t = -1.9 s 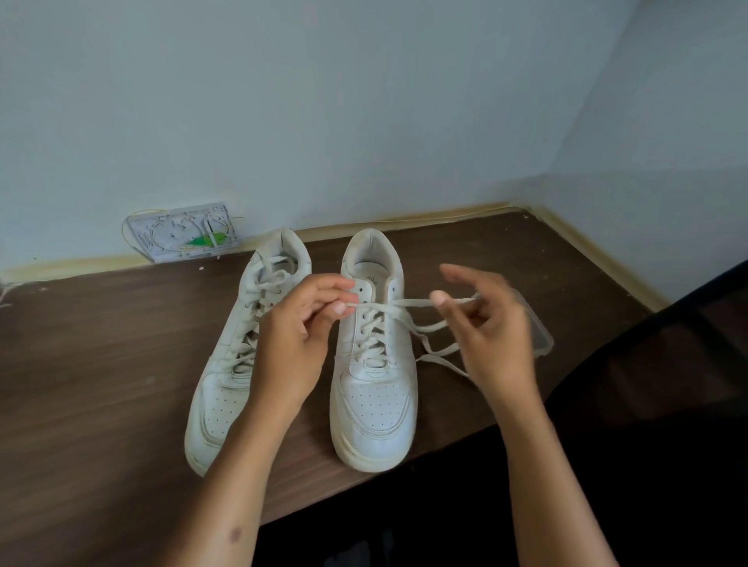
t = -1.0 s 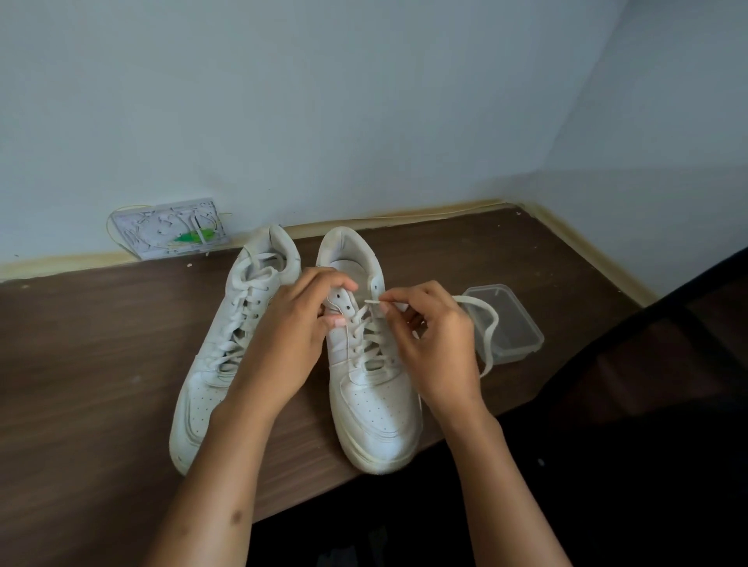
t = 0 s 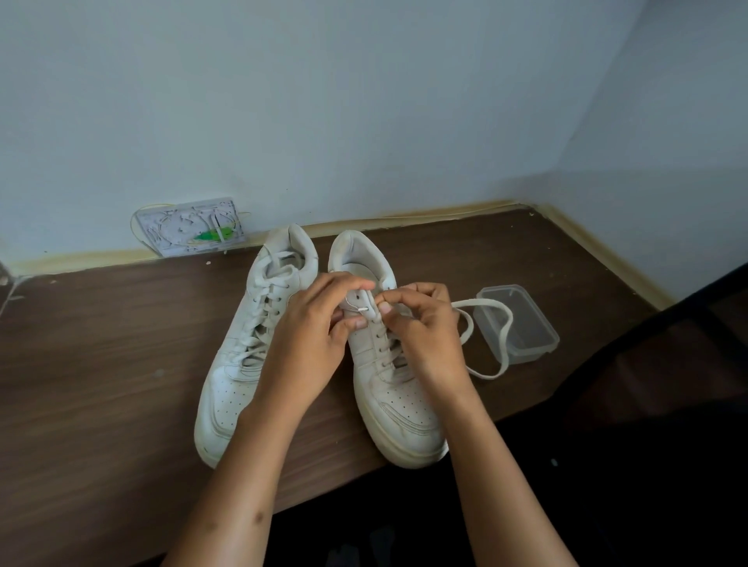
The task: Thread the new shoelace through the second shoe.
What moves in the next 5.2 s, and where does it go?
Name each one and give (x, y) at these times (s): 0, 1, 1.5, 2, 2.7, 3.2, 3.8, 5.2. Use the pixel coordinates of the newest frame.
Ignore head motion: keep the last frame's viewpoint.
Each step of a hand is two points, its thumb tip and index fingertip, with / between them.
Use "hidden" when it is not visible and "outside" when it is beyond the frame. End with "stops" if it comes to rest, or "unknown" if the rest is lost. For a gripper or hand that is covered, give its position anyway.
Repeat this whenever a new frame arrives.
white sneaker: (383, 357) (383, 350) (385, 348) (384, 345) (382, 342) (378, 341) (386, 354) (367, 353)
white shoelace: (378, 316) (389, 315) (390, 315) (386, 313) (381, 311) (375, 313) (382, 314) (358, 307)
left hand: (364, 318)/(374, 283) (366, 311)/(357, 307) (349, 299)/(336, 277) (263, 264)/(259, 258) (295, 273)/(288, 260) (330, 289)/(335, 292) (355, 302)/(364, 276) (330, 310)/(351, 285)
right hand: (375, 297)/(367, 294) (379, 368)/(421, 330) (379, 367)/(421, 329) (377, 367)/(416, 333) (377, 368)/(419, 327) (366, 359)/(411, 328) (445, 356)/(419, 352) (368, 297)/(374, 280)

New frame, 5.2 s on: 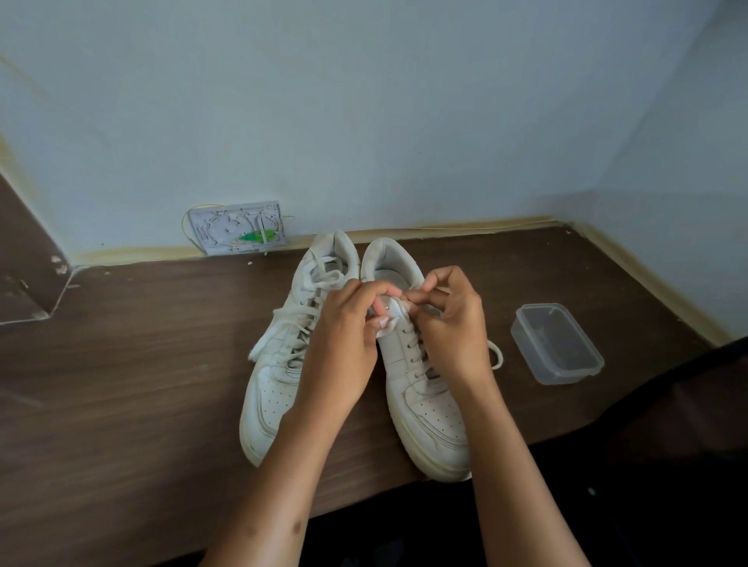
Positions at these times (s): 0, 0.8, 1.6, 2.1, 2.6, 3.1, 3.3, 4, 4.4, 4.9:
white sneaker: (411, 362) (419, 351) (420, 352) (420, 351) (420, 349) (419, 350) (420, 348) (431, 362) stops
white shoelace: (403, 316) (417, 318) (422, 318) (419, 319) (414, 318) (413, 317) (413, 316) (399, 318) (422, 318) (433, 333)
left hand: (374, 317)/(398, 293) (320, 271)/(323, 265) (361, 284)/(359, 266) (315, 267)/(314, 248) (305, 268)/(307, 262) (350, 287)/(359, 289) (370, 314)/(377, 295) (405, 301)/(403, 274) (351, 301)/(370, 306) (438, 333)/(438, 318)
right hand: (413, 306)/(422, 290) (403, 363)/(456, 332) (404, 364)/(457, 332) (404, 363)/(457, 332) (403, 362)/(455, 332) (401, 362)/(454, 333) (403, 358)/(456, 330) (399, 348)/(375, 361) (484, 308)/(486, 348) (449, 322)/(433, 343)

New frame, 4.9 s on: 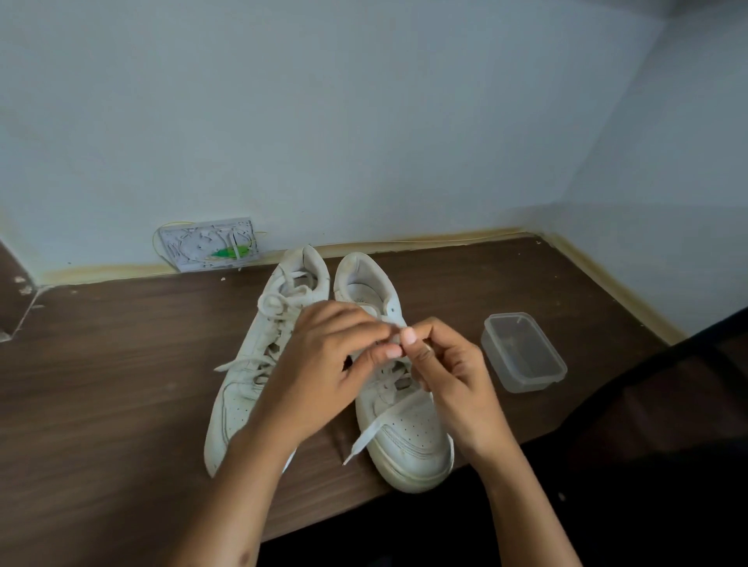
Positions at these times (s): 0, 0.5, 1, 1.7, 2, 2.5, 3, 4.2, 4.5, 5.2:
white shoelace: (394, 345) (390, 331) (391, 345) (390, 332) (389, 331) (385, 336) (392, 335) (390, 334) (393, 324) (392, 323)
left hand: (399, 345)/(400, 330) (370, 321)/(366, 296) (383, 333)/(383, 301) (384, 325)/(379, 294) (380, 310)/(381, 306) (379, 307)/(380, 306) (379, 321)/(389, 316) (367, 300)/(395, 275) (359, 307)/(375, 294) (364, 316)/(369, 302)
right hand: (408, 334)/(394, 355) (414, 332)/(413, 353) (410, 338)/(401, 350) (412, 329)/(419, 309) (417, 310)/(415, 302) (390, 308)/(393, 307) (397, 311)/(410, 302) (402, 312)/(393, 316) (484, 308)/(476, 304) (507, 307)/(504, 303)

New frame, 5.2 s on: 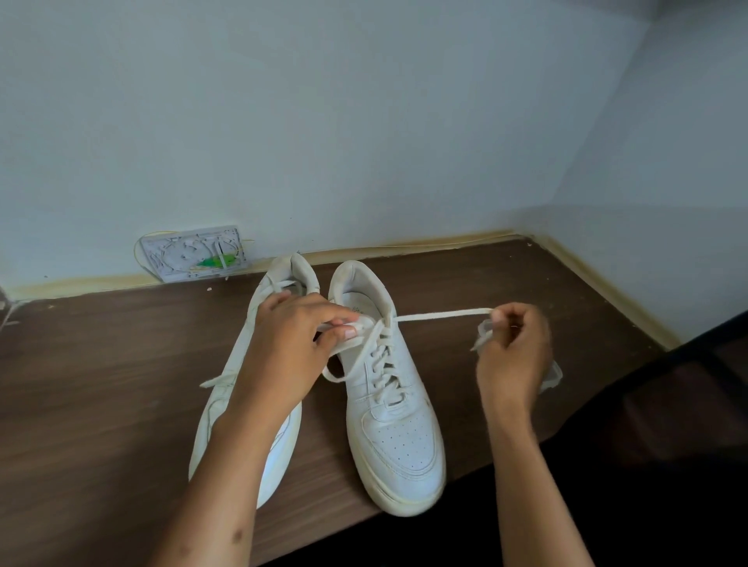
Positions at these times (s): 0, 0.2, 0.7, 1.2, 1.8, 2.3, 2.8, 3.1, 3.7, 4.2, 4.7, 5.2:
white shoelace: (383, 332) (382, 334) (381, 334) (378, 333) (380, 336) (398, 417) (390, 373) (381, 366) (384, 357) (391, 336) (381, 329) (379, 338)
left hand: (355, 326)/(360, 312) (357, 327)/(358, 317) (350, 327)/(352, 323) (344, 325)/(347, 324) (345, 334)/(344, 339) (403, 401)/(420, 400) (396, 394)/(400, 381) (375, 382)/(378, 372) (372, 368)/(366, 353) (344, 333)/(355, 330) (291, 316)/(296, 308) (362, 337)/(360, 338)
right hand: (500, 313)/(497, 309) (419, 316)/(425, 293) (490, 309)/(492, 305) (446, 317)/(438, 312) (440, 344)/(437, 362) (406, 440)/(395, 445) (406, 363)/(386, 343) (388, 357)/(366, 358) (395, 355)/(396, 353) (439, 315)/(440, 327) (505, 310)/(524, 318) (386, 345)/(391, 341)

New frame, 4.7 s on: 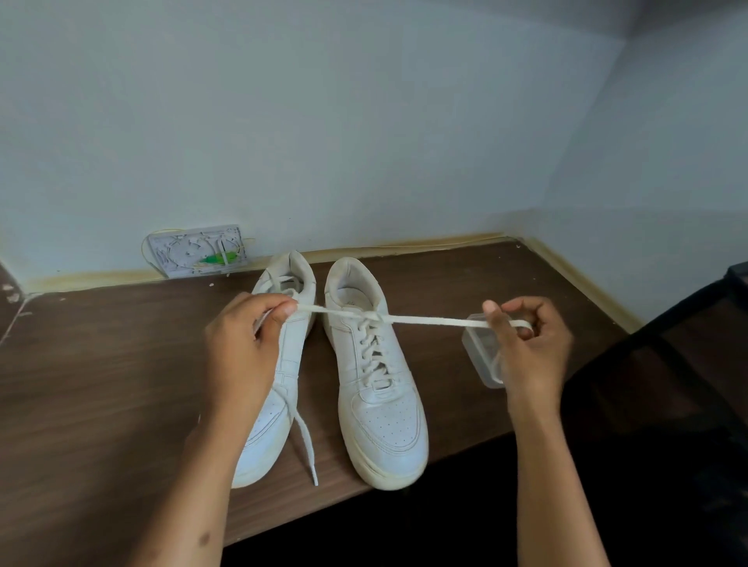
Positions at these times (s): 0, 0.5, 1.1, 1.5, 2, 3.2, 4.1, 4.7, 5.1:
white sneaker: (375, 374) (375, 374) (375, 374) (375, 374) (375, 374) (375, 374) (375, 374) (375, 374) (354, 365)
white shoelace: (372, 318) (370, 328) (367, 315) (375, 317) (394, 275) (445, 228) (367, 305) (368, 312) (360, 315)
left hand: (289, 306)/(293, 299) (354, 326)/(352, 328) (299, 334)/(312, 318) (333, 289)/(334, 276) (417, 128)/(434, 88) (434, 253)/(443, 280) (351, 276)/(369, 266) (270, 272)/(270, 249) (279, 324)/(264, 290)
right hand: (486, 302)/(503, 309) (377, 334)/(381, 330) (413, 322)/(408, 332) (411, 314)/(402, 336) (426, 169)/(386, 213) (527, 31)/outside (373, 290)/(356, 293) (383, 320)/(395, 294) (330, 383)/(391, 336)

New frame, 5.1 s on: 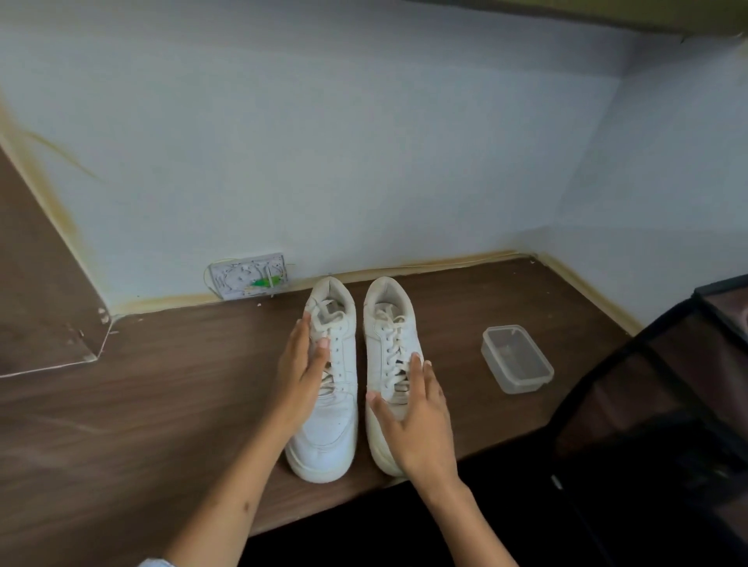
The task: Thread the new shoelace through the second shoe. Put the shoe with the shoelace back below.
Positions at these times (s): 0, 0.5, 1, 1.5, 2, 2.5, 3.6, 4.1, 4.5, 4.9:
white sneaker: (390, 372) (396, 374) (385, 346) (376, 396) (376, 374) (449, 457) outside outside stops
white sneaker: (328, 380) (335, 381) (349, 398) (314, 380) (309, 375) (362, 441) outside (641, 544) (661, 561) (653, 559)
white shoelace: (393, 330) (394, 330) (362, 324) (375, 367) (374, 357) (447, 425) outside hidden hidden hidden
left hand: (327, 338)/(310, 310) (337, 305)/(389, 299) (319, 343)/(329, 328) (347, 393)/(301, 412) (341, 431)/(303, 390) (382, 507)/(344, 418) outside outside/(630, 502) outside/(629, 531) (512, 399)/(513, 379)
right hand: (370, 387)/(419, 347) (420, 362)/(427, 343) (419, 407)/(421, 394) (317, 473)/(397, 386) (335, 443)/(393, 376) (379, 518)/(459, 451) outside outside unknown

